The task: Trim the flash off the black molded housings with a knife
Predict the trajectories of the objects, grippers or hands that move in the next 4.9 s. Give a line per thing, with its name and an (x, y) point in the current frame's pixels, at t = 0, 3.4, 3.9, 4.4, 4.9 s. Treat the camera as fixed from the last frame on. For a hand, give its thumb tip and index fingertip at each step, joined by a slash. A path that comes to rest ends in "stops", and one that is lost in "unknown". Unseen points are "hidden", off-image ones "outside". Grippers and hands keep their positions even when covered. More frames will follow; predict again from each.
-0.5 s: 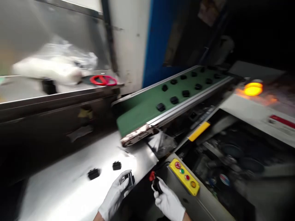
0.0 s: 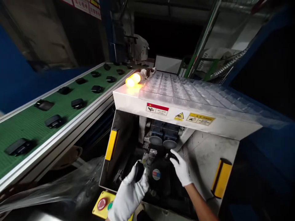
black molded housing: (139, 171) outside outside outside outside

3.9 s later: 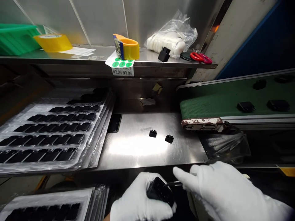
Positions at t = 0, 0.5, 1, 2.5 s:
black molded housing: (160, 192) (163, 205) (158, 201) outside
slim metal knife: (177, 184) (231, 169) (184, 166) hidden
left hand: (171, 220)/(173, 208) outside outside outside
right hand: (197, 186)/(184, 183) (197, 192)/(178, 192) (190, 175)/(179, 174) outside

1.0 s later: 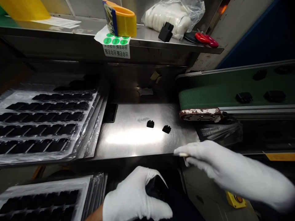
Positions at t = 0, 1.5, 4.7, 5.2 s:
black molded housing: (150, 124) hidden (142, 111) (128, 114)
black molded housing: (157, 188) outside hidden hidden
slim metal knife: (183, 154) hidden (174, 135) (174, 135)
left hand: (167, 220)/(167, 207) outside (148, 109)/(147, 108) (132, 115)/(131, 104)
right hand: (190, 163)/(179, 163) outside unknown

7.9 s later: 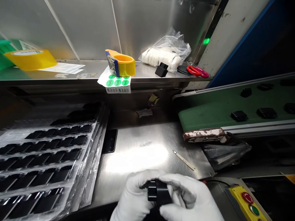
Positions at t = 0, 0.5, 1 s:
black molded housing: (158, 193) (142, 143) (133, 120)
left hand: (173, 194)/(172, 189) (157, 176)/(149, 145) (148, 147)/(144, 131)
right hand: (163, 213)/(156, 181) (153, 175)/(156, 149) (153, 158)/(147, 133)

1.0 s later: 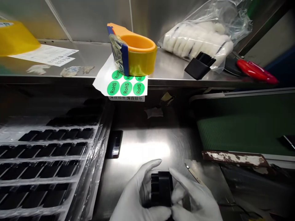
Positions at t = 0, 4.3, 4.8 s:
red hand tool: hidden outside (224, 215)
right hand: (175, 205)/(170, 173) (228, 220)/(226, 218) unknown

